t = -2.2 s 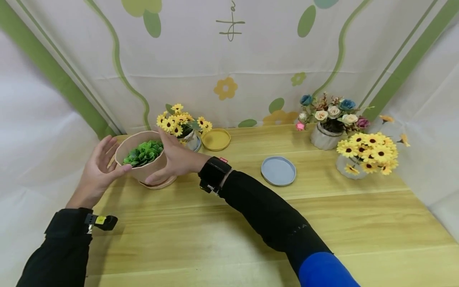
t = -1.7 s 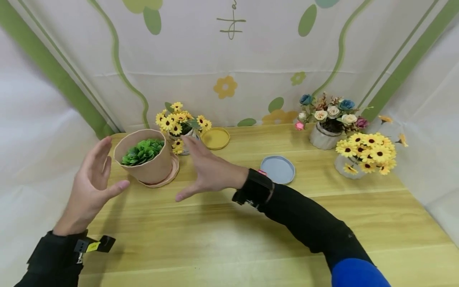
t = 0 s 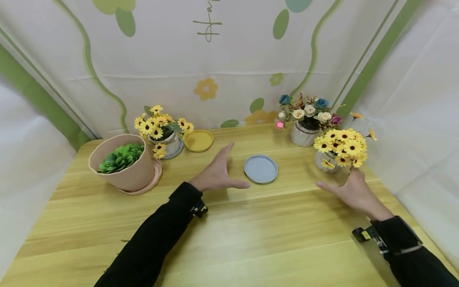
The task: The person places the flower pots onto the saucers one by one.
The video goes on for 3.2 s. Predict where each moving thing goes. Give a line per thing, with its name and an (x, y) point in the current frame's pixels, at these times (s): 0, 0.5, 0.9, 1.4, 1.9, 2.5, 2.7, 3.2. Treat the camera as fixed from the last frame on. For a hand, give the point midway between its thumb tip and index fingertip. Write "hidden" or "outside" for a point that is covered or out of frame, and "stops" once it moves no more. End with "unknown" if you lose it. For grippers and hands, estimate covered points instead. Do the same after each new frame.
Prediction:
blue-gray saucer: (261, 169) (261, 169) (262, 169) (262, 169) (255, 177) (237, 197) (226, 205) hidden
left hand: (240, 162) (260, 169) (262, 169) (261, 171) (254, 180) (236, 198) (225, 206) unknown
right hand: (336, 170) (327, 150) unknown

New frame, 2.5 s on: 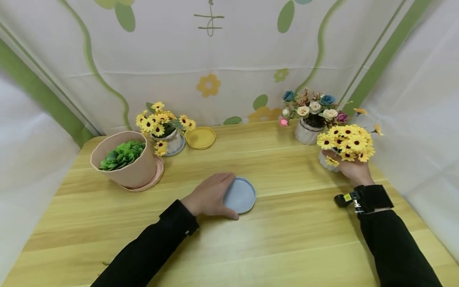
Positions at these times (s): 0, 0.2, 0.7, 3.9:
blue-gray saucer: (238, 195) (227, 204) hidden (212, 213)
white pot of dense yellow daisies: (343, 148) (343, 148) (342, 148) (253, 178)
left hand: (238, 196) (227, 204) unknown
right hand: (331, 144) (330, 144) (329, 144) (247, 182)

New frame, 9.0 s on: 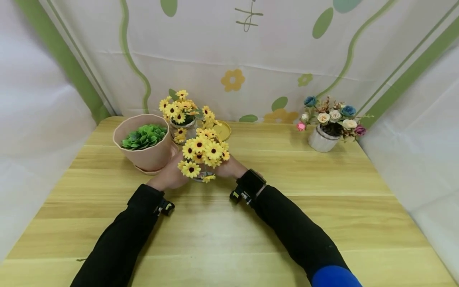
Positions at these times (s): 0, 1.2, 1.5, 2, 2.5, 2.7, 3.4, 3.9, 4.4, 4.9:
blue-gray saucer: (204, 175) (195, 157) (193, 156) stops
white pot of dense yellow daisies: (204, 155) (193, 140) (191, 136) stops
left hand: (201, 155) (189, 149) (187, 146) (185, 144) (186, 146) (186, 150) (190, 169) (214, 165) (227, 147) (221, 132)

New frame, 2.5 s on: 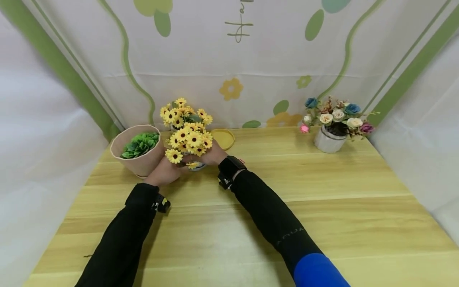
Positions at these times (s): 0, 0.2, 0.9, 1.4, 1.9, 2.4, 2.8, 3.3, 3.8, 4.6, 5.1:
yellow saucer: (222, 139) (222, 139) (222, 139) (222, 139) (222, 139) (222, 139) (223, 138) (226, 138) (229, 141) (240, 166) (239, 196)
left hand: (188, 157) (189, 161) (193, 179) (216, 174) (229, 155) (223, 140) (221, 137) (222, 136) (226, 139) (240, 164) (237, 195)

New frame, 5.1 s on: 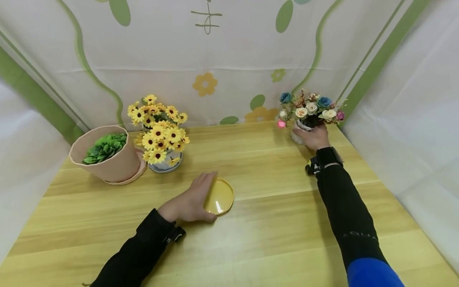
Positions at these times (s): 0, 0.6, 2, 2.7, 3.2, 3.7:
white pot of multicolored roses: (309, 118) (306, 123) (287, 136) (267, 144) (252, 153) (242, 161)
left hand: (215, 195) (214, 204) stops
right hand: (306, 122) (304, 127) (284, 144) (264, 150) (249, 161) (235, 169)

